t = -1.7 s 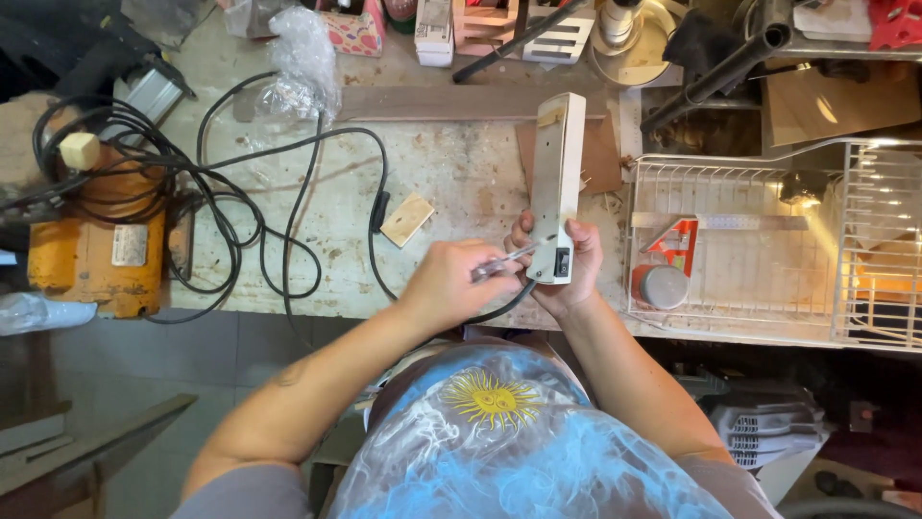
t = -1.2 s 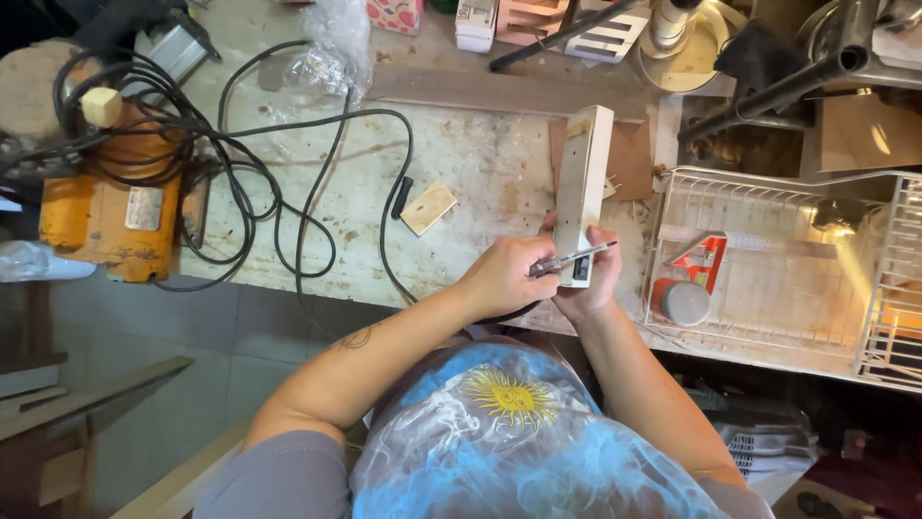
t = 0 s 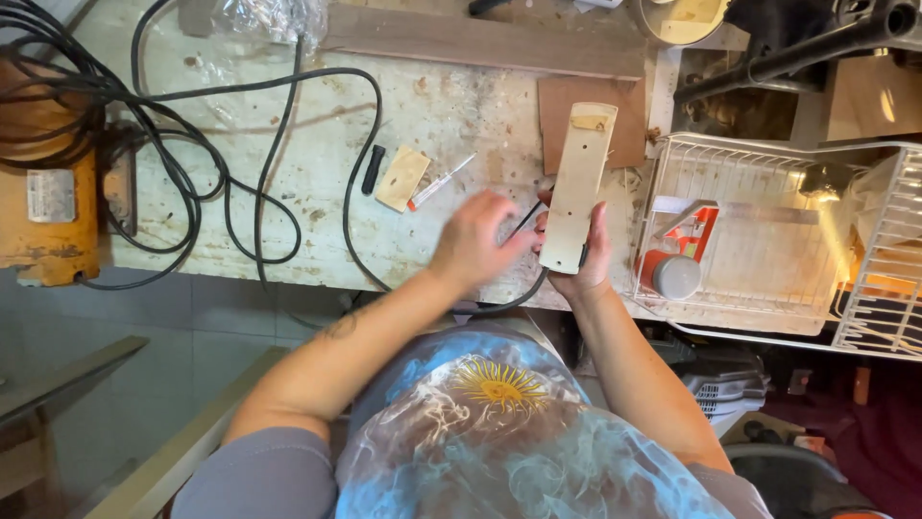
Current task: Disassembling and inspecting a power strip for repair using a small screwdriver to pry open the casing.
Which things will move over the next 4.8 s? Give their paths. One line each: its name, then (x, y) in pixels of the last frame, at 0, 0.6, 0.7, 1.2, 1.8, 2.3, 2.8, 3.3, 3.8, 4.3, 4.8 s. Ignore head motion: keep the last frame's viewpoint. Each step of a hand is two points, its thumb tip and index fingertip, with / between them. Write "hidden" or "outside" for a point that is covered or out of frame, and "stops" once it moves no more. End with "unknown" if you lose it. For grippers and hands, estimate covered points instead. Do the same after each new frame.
white power strip body with black cord: (579, 189) (589, 191) (588, 193) (584, 192) (574, 187) (568, 188) (558, 198) (563, 212) (566, 216) (565, 216) (557, 219)
white power strip back cover: (578, 187) (584, 190) (583, 191) (575, 191) (562, 186) (560, 187) (553, 197) (559, 209) (555, 210) (554, 209) (546, 211)
left hand: (538, 235)/(519, 221) (568, 284)/(542, 250) (566, 282)/(540, 252) (556, 279)/(534, 274) (549, 270)/(527, 255) (552, 270)/(533, 231) (537, 280)/(507, 259) (529, 293)/(497, 281) (516, 287)/(514, 262) (511, 288)/(514, 255) (515, 288)/(485, 278)
right hand: (608, 203)/(543, 191) (611, 210)/(551, 185) (610, 210)/(551, 186) (599, 208)/(545, 189) (589, 197)/(542, 196) (577, 198)/(545, 199) (537, 234)/(538, 233) (540, 260)/(539, 241) (538, 264)/(535, 239) (543, 256)/(537, 236) (513, 279)/(516, 241)

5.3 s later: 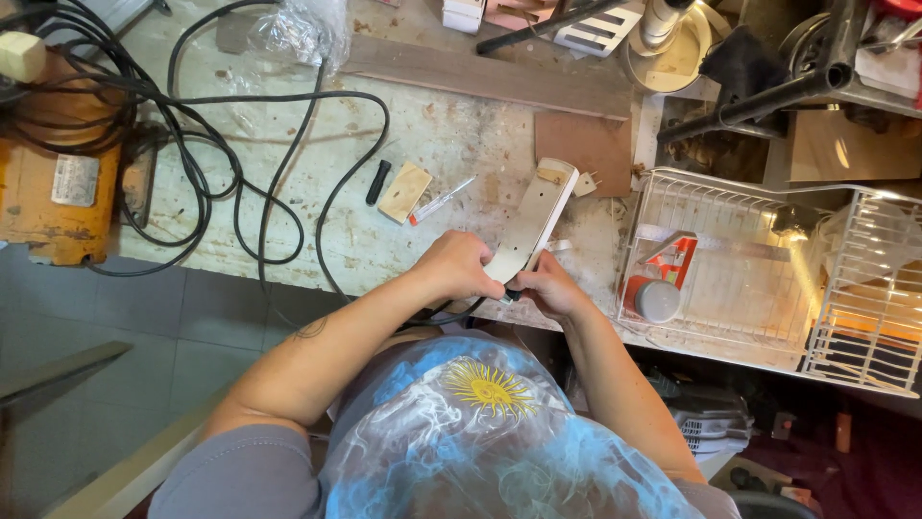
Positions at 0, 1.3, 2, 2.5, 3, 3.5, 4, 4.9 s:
white power strip body with black cord: (540, 229) (549, 219) (554, 236) (536, 236) (537, 233) (547, 221) (540, 197) (539, 214)
white power strip back cover: (530, 222) (548, 216) (553, 235) (530, 232) (532, 232) (546, 218) (524, 191) (521, 206)
left hand: (499, 295)/(469, 286) (519, 296)/(497, 261) (512, 283)/(496, 283) (546, 211)/(544, 173) (541, 145)/(541, 152) (473, 148)/(458, 143) (523, 246)/(498, 231) (528, 243)/(492, 252)
right hand: (511, 288)/(507, 265) (512, 276)/(514, 234) (511, 295)/(507, 243) (509, 290)/(503, 256) (503, 290)/(499, 250) (506, 274)/(505, 231) (501, 261)/(501, 223) (512, 277)/(501, 249)

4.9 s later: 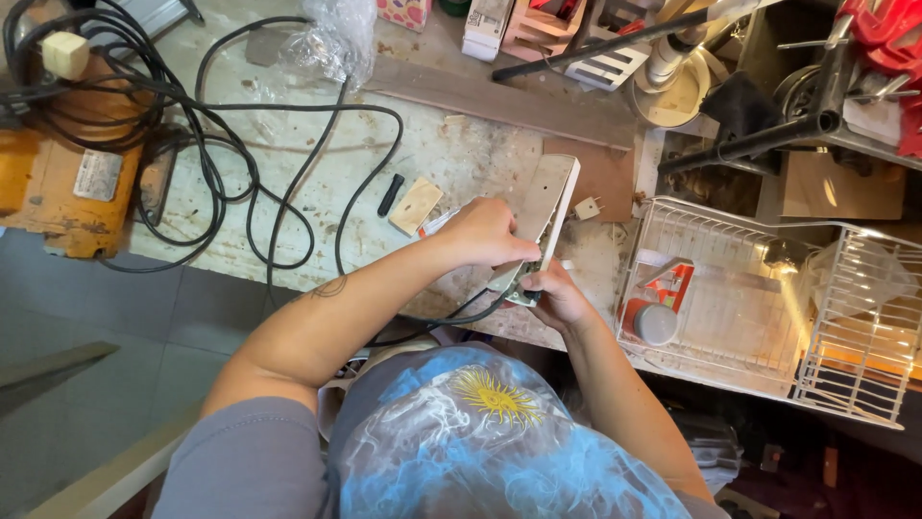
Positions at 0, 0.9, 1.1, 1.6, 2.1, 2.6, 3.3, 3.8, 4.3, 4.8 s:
white power strip body with black cord: (549, 231) (551, 230) (551, 229) (552, 226) (553, 226) (552, 225) (536, 240) (516, 251) stops
white power strip back cover: (532, 222) (532, 221) (533, 221) (531, 216) (532, 207) (530, 206) (529, 232) (503, 240) (507, 243) (495, 223)
left hand: (538, 257)/(502, 264) (535, 267)/(507, 243) (531, 264)/(505, 250) (546, 274)/(516, 243) (536, 245)/(516, 233) (547, 213)/(525, 222) (555, 229)/(527, 206) (533, 235)/(509, 218) (540, 218)/(511, 202) (545, 223)/(509, 193)
right hand: (519, 290)/(509, 263) (522, 262)/(515, 245) (523, 265)/(517, 250) (523, 259)/(517, 245) (534, 257)/(519, 248) (538, 257)/(521, 245) (534, 249)/(540, 218) (510, 240)/(517, 228) stops

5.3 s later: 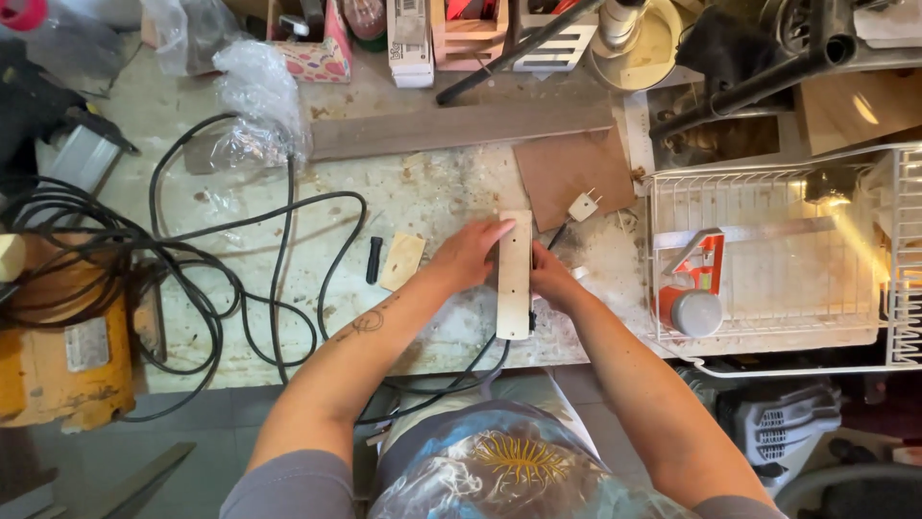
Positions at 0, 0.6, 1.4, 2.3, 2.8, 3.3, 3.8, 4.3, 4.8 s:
white power strip back cover: (514, 274) (512, 271) (508, 276) (516, 275) (487, 217) (450, 261) (447, 271) (448, 225) (475, 214)
left hand: (493, 264)/(514, 221) (507, 231)/(499, 237) (516, 230)/(504, 234) (527, 227)/(513, 231) (461, 165)/(462, 176) (456, 210)/(468, 215) (456, 213)/(474, 221) (440, 179)/(460, 193) (479, 236)/(471, 225)
right hand: (502, 278)/(509, 256) (506, 280)/(510, 251) (498, 277)/(510, 252) (502, 276)/(509, 253) (501, 263)/(509, 248) (502, 266)/(510, 248) (502, 263)/(509, 244) (509, 262)/(515, 251) (520, 264)/(519, 257)

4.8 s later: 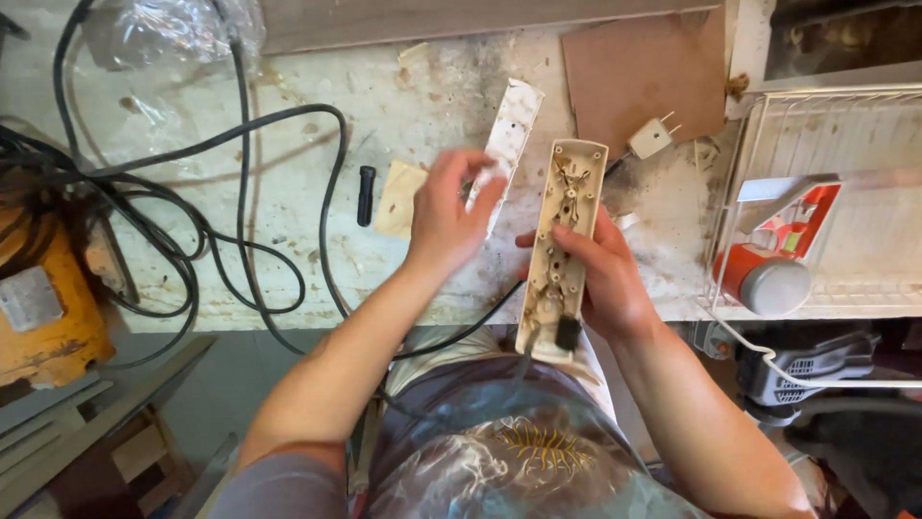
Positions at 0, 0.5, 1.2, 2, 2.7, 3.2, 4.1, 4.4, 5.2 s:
white power strip body with black cord: (562, 248) (559, 281) (551, 318) (559, 329) (612, 288) (604, 294) (705, 370) (745, 394) outside
left hand: (503, 180)/(492, 163) (513, 251)/(512, 250) (526, 248)/(529, 247) (539, 255)/(538, 261) (542, 370)/(531, 384) (533, 377)/(530, 387) outside/(533, 419) outside/(553, 428) outside/(581, 458)
right hand: (557, 228)/(555, 211) (553, 260)/(551, 247) (548, 292)/(544, 252) (558, 315)/(567, 260) (606, 271)/(588, 256) (600, 273)/(587, 251) (705, 342)/(666, 273) (773, 380)/(716, 296) outside/(762, 423)

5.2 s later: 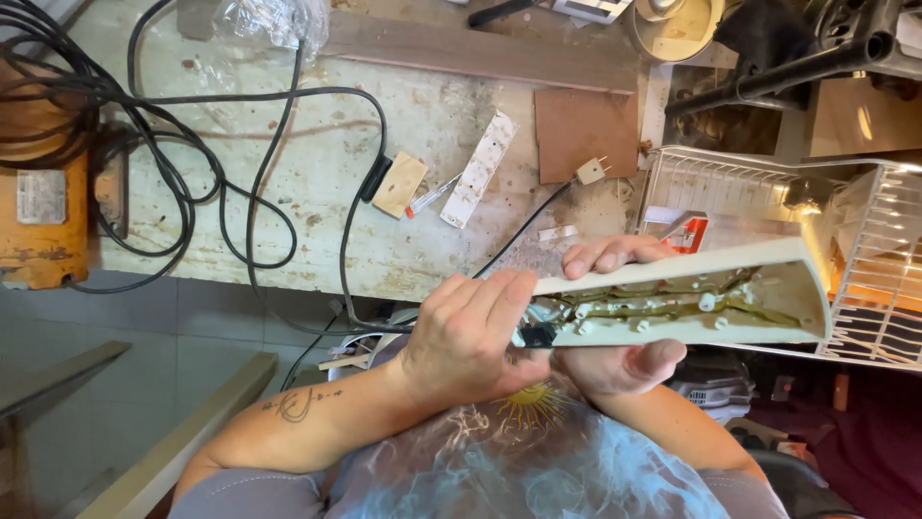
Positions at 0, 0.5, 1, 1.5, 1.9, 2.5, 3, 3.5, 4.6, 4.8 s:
white power strip body with black cord: (666, 300) (653, 259) (635, 252) (633, 249) (633, 250) (622, 234) (651, 265) (659, 300) (674, 306) (666, 293)
left hand: (559, 338)/(537, 278) (560, 343)/(543, 271) (559, 351)/(539, 271) (549, 346)/(522, 311) (544, 345)/(528, 307) (519, 320)/(523, 294) (506, 319)/(518, 293) (507, 332)/(522, 313) (517, 343)/(534, 321) (522, 342)/(531, 317)
right hand: (691, 350)/(641, 253) (685, 283)/(632, 227) (678, 249)/(619, 210) (689, 251)/(624, 211) (687, 249)/(619, 207) (646, 244)/(574, 214) (619, 318)/(574, 235) (597, 356)/(579, 268) (543, 356)/(589, 287) (543, 340)/(583, 275)

